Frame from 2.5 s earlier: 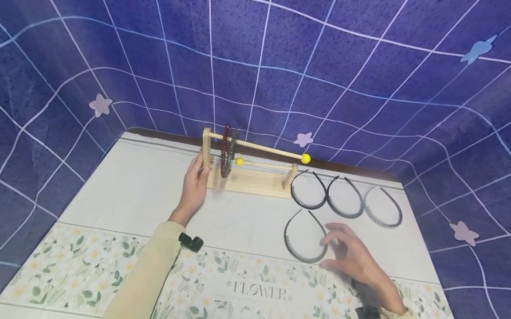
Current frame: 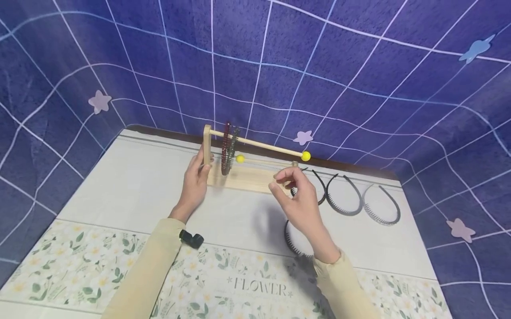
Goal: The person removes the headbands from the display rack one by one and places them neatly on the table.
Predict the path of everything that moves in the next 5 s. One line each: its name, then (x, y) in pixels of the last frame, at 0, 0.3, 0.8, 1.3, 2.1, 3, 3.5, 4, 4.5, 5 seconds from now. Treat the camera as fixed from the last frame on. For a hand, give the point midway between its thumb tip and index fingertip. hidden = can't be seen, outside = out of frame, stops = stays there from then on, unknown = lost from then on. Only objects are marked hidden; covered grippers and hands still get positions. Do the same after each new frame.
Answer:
black toothed headband: (232, 148) (232, 148) (232, 148) (232, 148) (233, 146) (239, 148) (243, 148) (248, 149) (256, 146) (266, 144)
right hand: (269, 182) (258, 174) (245, 162) (231, 160) (223, 161) (229, 161) (233, 161) (239, 158) (250, 152) (262, 151)

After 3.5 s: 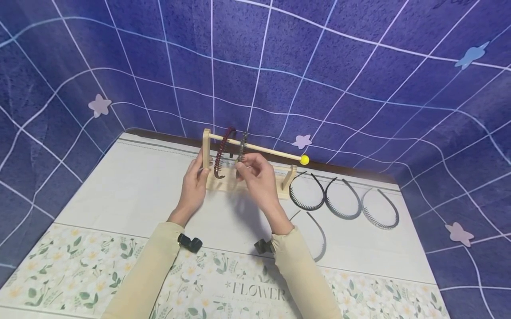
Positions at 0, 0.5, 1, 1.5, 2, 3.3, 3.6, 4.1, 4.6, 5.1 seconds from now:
black toothed headband: (242, 152) (247, 152) (256, 149) (265, 148) (279, 147) (314, 147) (320, 157) (324, 172) (333, 179) (335, 188)
right hand: (233, 164) (238, 162) (249, 156) (261, 154) (275, 153) (313, 155) (317, 164) (324, 178) (331, 192) (335, 208)

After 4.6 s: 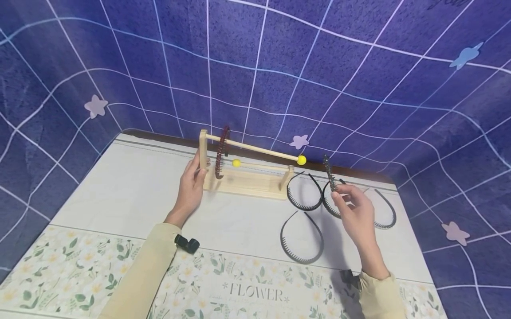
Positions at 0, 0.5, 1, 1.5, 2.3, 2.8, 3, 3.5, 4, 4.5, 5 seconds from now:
black toothed headband: (330, 179) (332, 188) (338, 199) (342, 219) (349, 241) (347, 244) stops
right hand: (328, 192) (333, 208) (339, 223) (350, 243) (360, 262) (357, 266) (355, 267) (355, 267) (357, 263) (349, 242) (315, 229)

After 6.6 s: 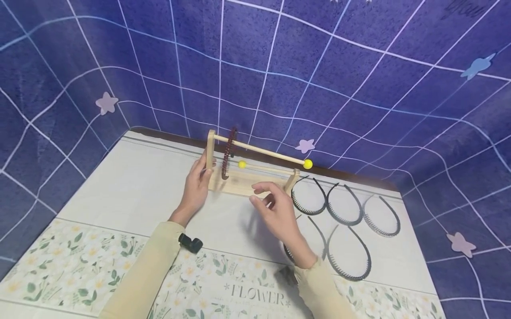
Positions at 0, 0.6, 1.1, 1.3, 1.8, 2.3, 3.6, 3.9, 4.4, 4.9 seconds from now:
dark red toothed headband: (228, 153) (228, 153) (228, 153) (228, 153) (228, 153) (233, 152) (250, 141) (260, 141) (280, 144) (293, 147)
right hand: (246, 193) (225, 177) (218, 168) (217, 167) (217, 167) (222, 164) (244, 159) (255, 158) (276, 160) (290, 162)

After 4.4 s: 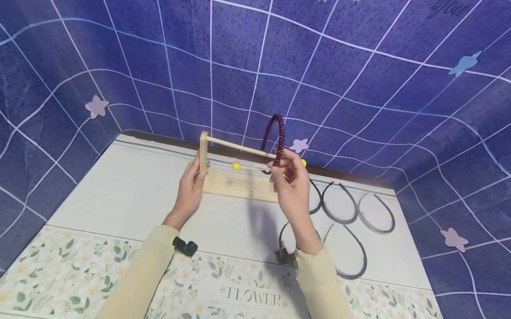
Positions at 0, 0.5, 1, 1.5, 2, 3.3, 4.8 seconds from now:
dark red toothed headband: (273, 144) (287, 147) (299, 154) (313, 162) (322, 176) (348, 206) (384, 255)
right hand: (269, 160) (283, 162) (295, 167) (308, 173) (317, 185) (349, 229) (396, 281)

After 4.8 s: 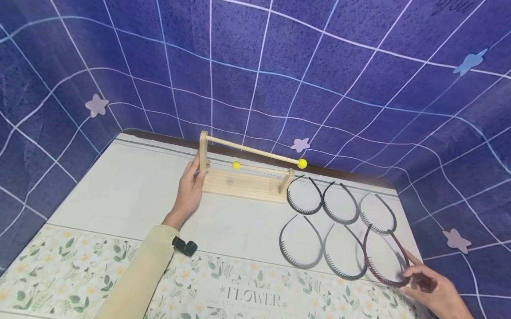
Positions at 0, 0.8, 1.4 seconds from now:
right hand: (397, 282) (404, 290) (402, 290)

